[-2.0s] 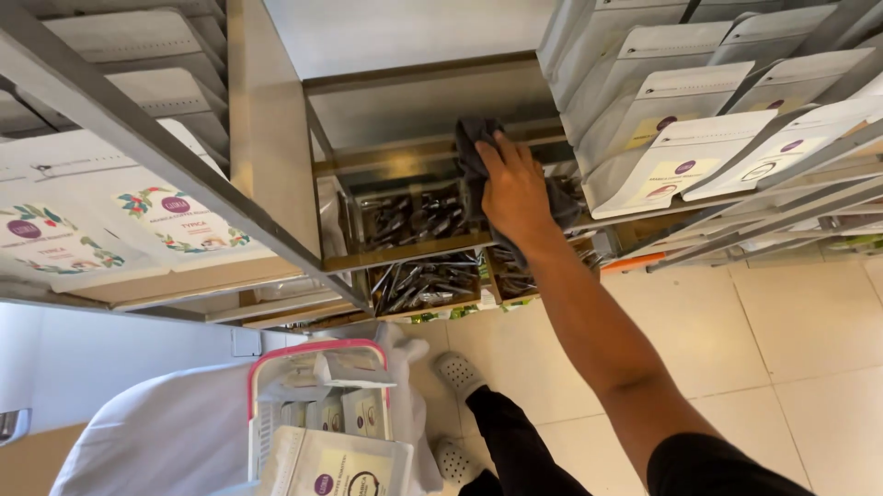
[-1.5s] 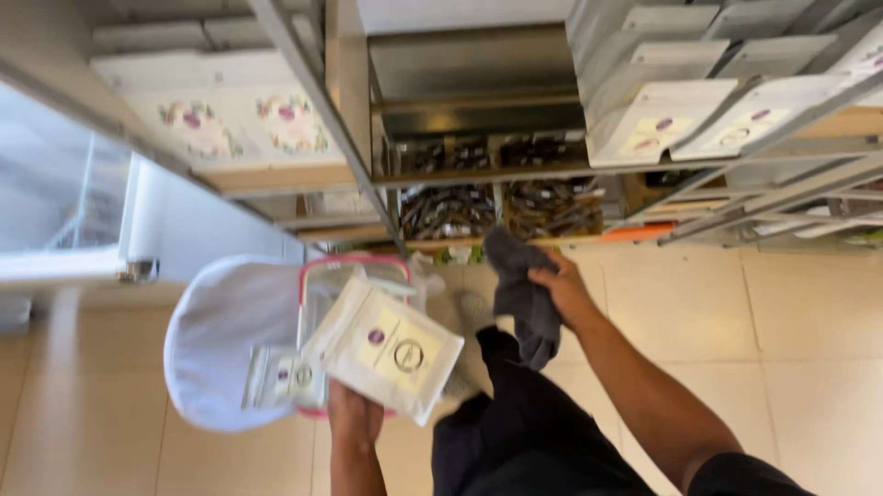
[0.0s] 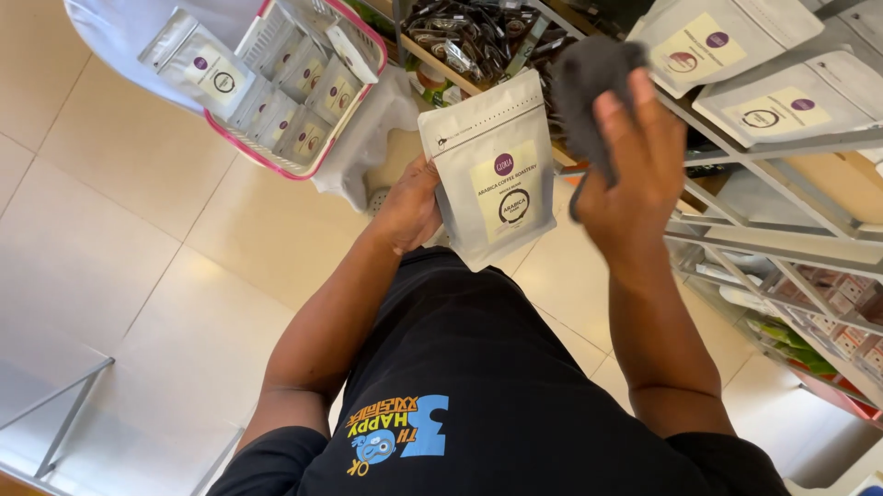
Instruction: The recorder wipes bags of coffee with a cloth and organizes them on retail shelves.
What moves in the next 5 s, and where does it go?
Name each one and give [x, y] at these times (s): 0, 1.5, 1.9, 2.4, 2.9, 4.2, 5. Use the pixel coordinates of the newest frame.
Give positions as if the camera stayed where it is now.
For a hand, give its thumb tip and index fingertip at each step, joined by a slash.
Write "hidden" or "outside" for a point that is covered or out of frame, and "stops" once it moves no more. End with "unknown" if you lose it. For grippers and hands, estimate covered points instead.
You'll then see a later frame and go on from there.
dark grey cloth: [593, 103] [468, 149] [431, 97] [481, 225] [581, 176] [673, 207] [700, 106]
white Arabica coffee bag with yellow label: [494, 172] [439, 61] [451, 62] [480, 91] [538, 81] [523, 167] [532, 140]
left hand: [446, 155]/[472, 138] [378, 21]/[423, 11] [378, 40]/[433, 42] [433, 44]/[475, 44] [459, 11]/[485, 14] [501, 99]/[536, 104] [528, 74]/[562, 84]
right hand: [589, 147]/[585, 105] [487, 168]/[464, 154] [457, 138]/[426, 103] [536, 140]/[544, 109] [594, 166]/[622, 121] [685, 253]/[647, 208] [660, 165]/[641, 133]

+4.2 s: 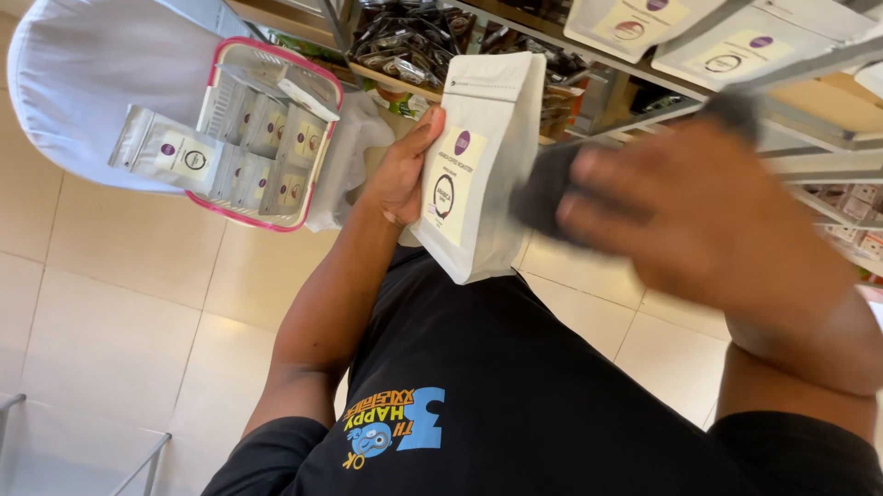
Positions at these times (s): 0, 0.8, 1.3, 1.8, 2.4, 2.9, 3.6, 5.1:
dark grey cloth: [607, 179] [607, 79] [482, 207] [530, 203] [547, 163] [560, 131] outside [533, 36]
white Arabica coffee bag with yellow label: [476, 168] [478, 140] [551, 108] [639, 103] [616, 110] [509, 148] [460, 140] [472, 113]
left hand: [436, 113]/[471, 106] [456, 81]/[490, 80] [508, 45]/[522, 59] [647, 70]/[628, 15] [631, 146]/[617, 71] [495, 132]/[503, 119] [404, 122]/[433, 104] [413, 91]/[447, 69]
right hand: [632, 218]/[584, 187] [589, 141]/[562, 118] [553, 112]/[565, 57] [636, 129]/[610, 54] [602, 116]/[600, 75] [554, 147]/[571, 98] [584, 69]/[562, 9] [576, 77]/[549, 53]

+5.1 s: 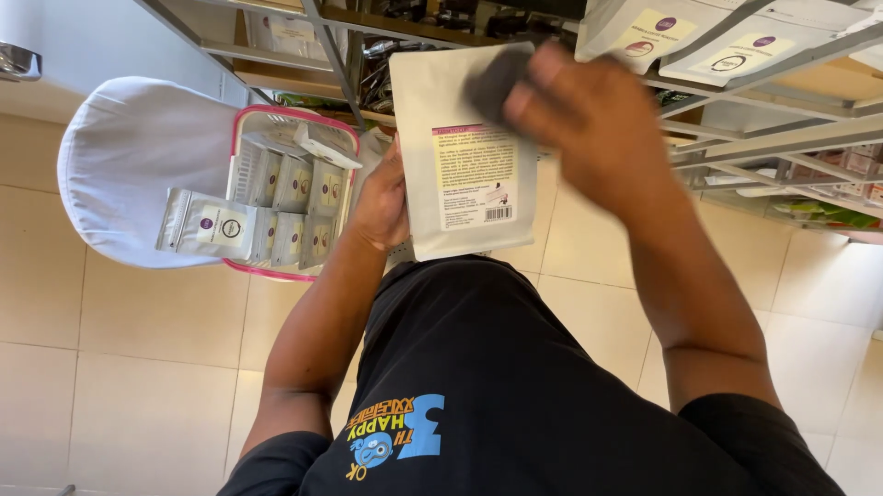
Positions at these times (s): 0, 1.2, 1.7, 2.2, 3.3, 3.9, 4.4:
dark grey cloth: [513, 85] [540, 253] [607, 154] [619, 60] [521, 48] [487, 133] [522, 84]
white Arabica coffee bag with yellow label: [465, 154] [525, 148] [500, 166] [499, 190] [435, 165] [413, 230] [358, 215]
left hand: [408, 142]/[436, 116] [466, 115]/[463, 115] [453, 145]/[484, 140] [458, 155]/[487, 145] [393, 120]/[426, 114] [426, 156]/[463, 164] [408, 142]/[435, 160]
right hand: [558, 116]/[529, 100] [562, 169]/[553, 136] [623, 168]/[631, 114] [652, 120]/[634, 108] [538, 101]/[504, 75] [491, 179]/[422, 154] [454, 177]/[434, 164]

